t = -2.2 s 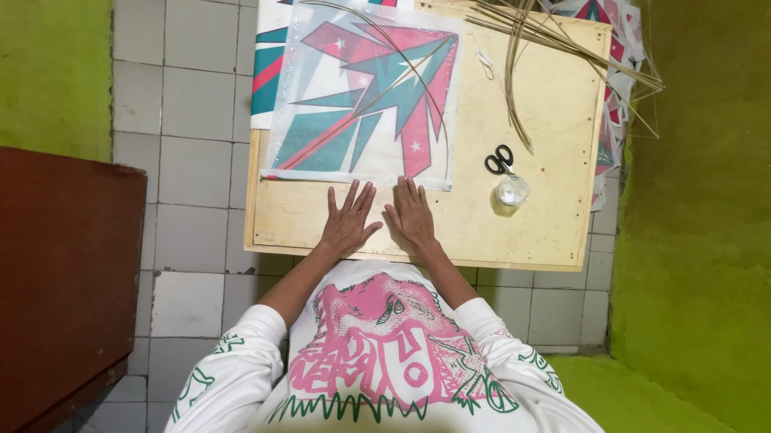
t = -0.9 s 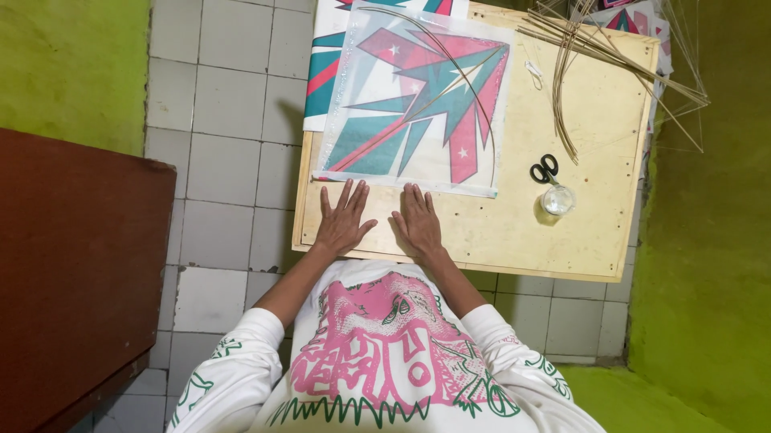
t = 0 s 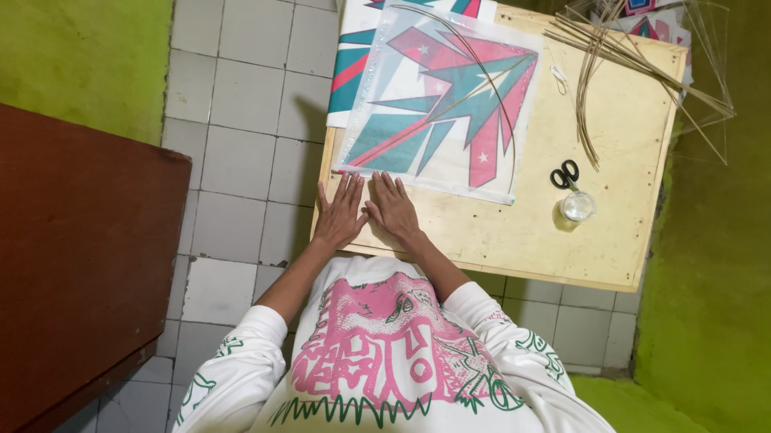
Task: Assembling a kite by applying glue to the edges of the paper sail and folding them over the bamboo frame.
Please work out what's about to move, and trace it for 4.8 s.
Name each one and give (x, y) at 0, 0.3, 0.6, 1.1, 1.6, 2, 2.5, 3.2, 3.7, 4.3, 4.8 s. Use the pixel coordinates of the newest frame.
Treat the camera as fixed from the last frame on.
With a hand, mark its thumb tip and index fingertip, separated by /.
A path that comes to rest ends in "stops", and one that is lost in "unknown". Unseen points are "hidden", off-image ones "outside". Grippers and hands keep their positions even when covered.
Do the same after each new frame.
pink and teal kite with bamboo frame: (441, 101) (440, 102) (439, 102) (441, 100) (444, 101) (445, 103) (451, 105) (456, 103) (454, 103) (451, 106) (449, 107)
left hand: (370, 212)/(364, 180) (364, 207)/(352, 176) (358, 204)/(346, 174) (359, 208)/(359, 176) (366, 206)/(358, 174) (382, 206)/(370, 176) (453, 230)/(452, 198) (484, 235)/(482, 205) (487, 236)/(492, 206) (453, 227)/(446, 196) (415, 217)/(410, 186)
right hand: (364, 203)/(372, 175) (365, 203)/(373, 176) (364, 203)/(372, 175) (355, 201)/(365, 172) (426, 212)/(441, 190) (466, 213)/(485, 195) (482, 224)/(500, 205) (486, 225)/(498, 202) (487, 225)/(497, 200) (467, 222)/(475, 198) (408, 215)/(412, 185)

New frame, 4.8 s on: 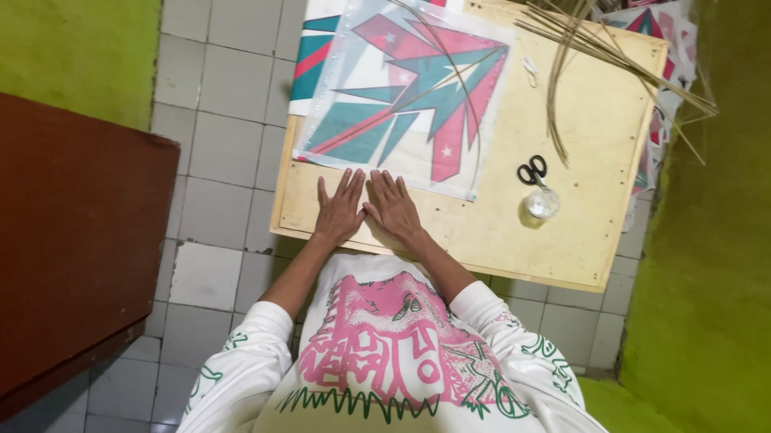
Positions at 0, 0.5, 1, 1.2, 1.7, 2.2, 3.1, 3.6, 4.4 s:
pink and teal kite with bamboo frame: (405, 94) (400, 99) (403, 101) (400, 100) (412, 104) (420, 116) (375, 144) (379, 149) (379, 155)
left hand: (370, 206)/(366, 175) (336, 199)/(331, 168) (314, 193)/(302, 170) (303, 187)/(292, 169) (313, 177)/(306, 160) (315, 167)/(308, 151) (382, 230)/(380, 212) (443, 242)/(442, 230) (465, 238)/(464, 238)
right hand: (362, 203)/(370, 174) (329, 194)/(335, 165) (323, 147)/(320, 125) (324, 155)/(322, 135) (367, 184)/(367, 173) (408, 185)/(416, 171) (488, 221)/(499, 210) (486, 215)/(489, 211) (477, 246)/(479, 226)

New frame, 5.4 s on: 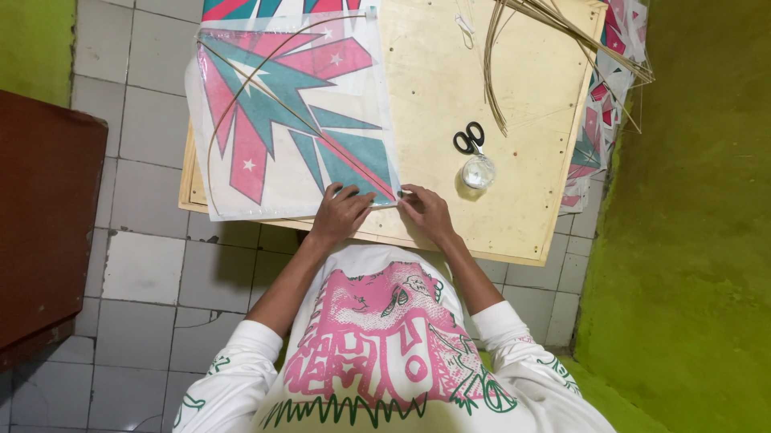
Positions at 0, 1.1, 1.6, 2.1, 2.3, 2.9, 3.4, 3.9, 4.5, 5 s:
pink and teal kite with bamboo frame: (295, 120) (281, 118) (274, 117) (296, 94) (293, 92) (293, 95) (291, 91) (296, 88) stops
left hand: (372, 208)/(377, 194) (320, 206)/(321, 195) (286, 221)/(284, 208) (305, 204)/(304, 192) (302, 207)/(298, 196) (288, 212)/(282, 198) (290, 207)/(276, 194) (289, 202)/(274, 189) (376, 202)/(363, 170) (374, 202)/(354, 169)
right hand: (401, 203)/(401, 187) (409, 166)/(413, 143) (407, 152)/(412, 128) (432, 122)/(441, 102) (431, 120)/(438, 101) (417, 125)/(418, 118) (384, 156)/(387, 150) (382, 156)/(387, 146) (384, 158)/(387, 145) (394, 155)/(400, 134)

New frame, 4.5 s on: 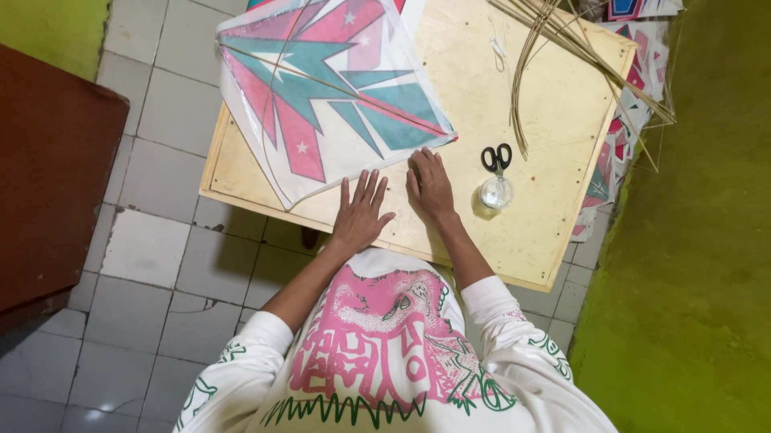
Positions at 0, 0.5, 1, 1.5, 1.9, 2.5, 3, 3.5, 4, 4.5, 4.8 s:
left hand: (396, 212)/(386, 178) (393, 211)/(377, 176) (384, 213)/(368, 179) (381, 214)/(366, 181) (354, 210)/(343, 187) (300, 208)/(294, 204) (295, 210)/(286, 206) (291, 203)/(285, 206) stops
right hand: (408, 170)/(413, 157) (419, 168)/(426, 148) (433, 160)/(441, 139) (414, 171)/(422, 146) (387, 181)/(395, 158) (317, 219)/(302, 201) (309, 222)/(295, 199) (310, 224)/(293, 201) (308, 222)/(288, 202) (307, 227)/(291, 198) (291, 234)/(283, 199)

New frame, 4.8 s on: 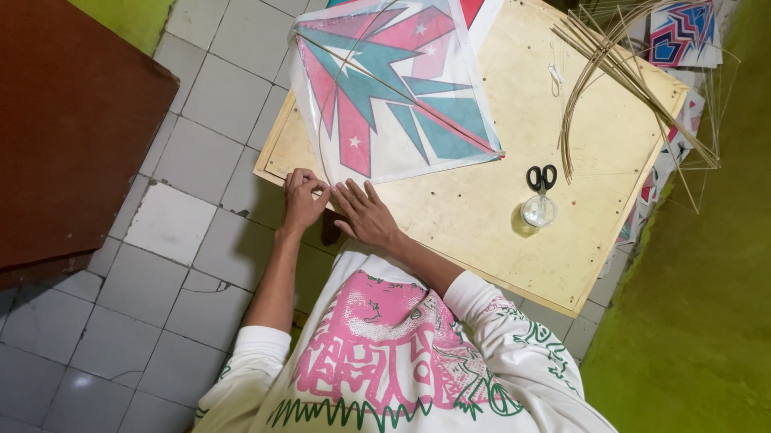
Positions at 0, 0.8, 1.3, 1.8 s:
left hand: (331, 190)/(325, 192) (329, 192)/(324, 192) (328, 186)/(324, 186) (403, 213)/(394, 180)
right hand: (331, 222)/(330, 187) (333, 222)/(328, 189) (369, 218)/(372, 186) (405, 203)/(411, 173)

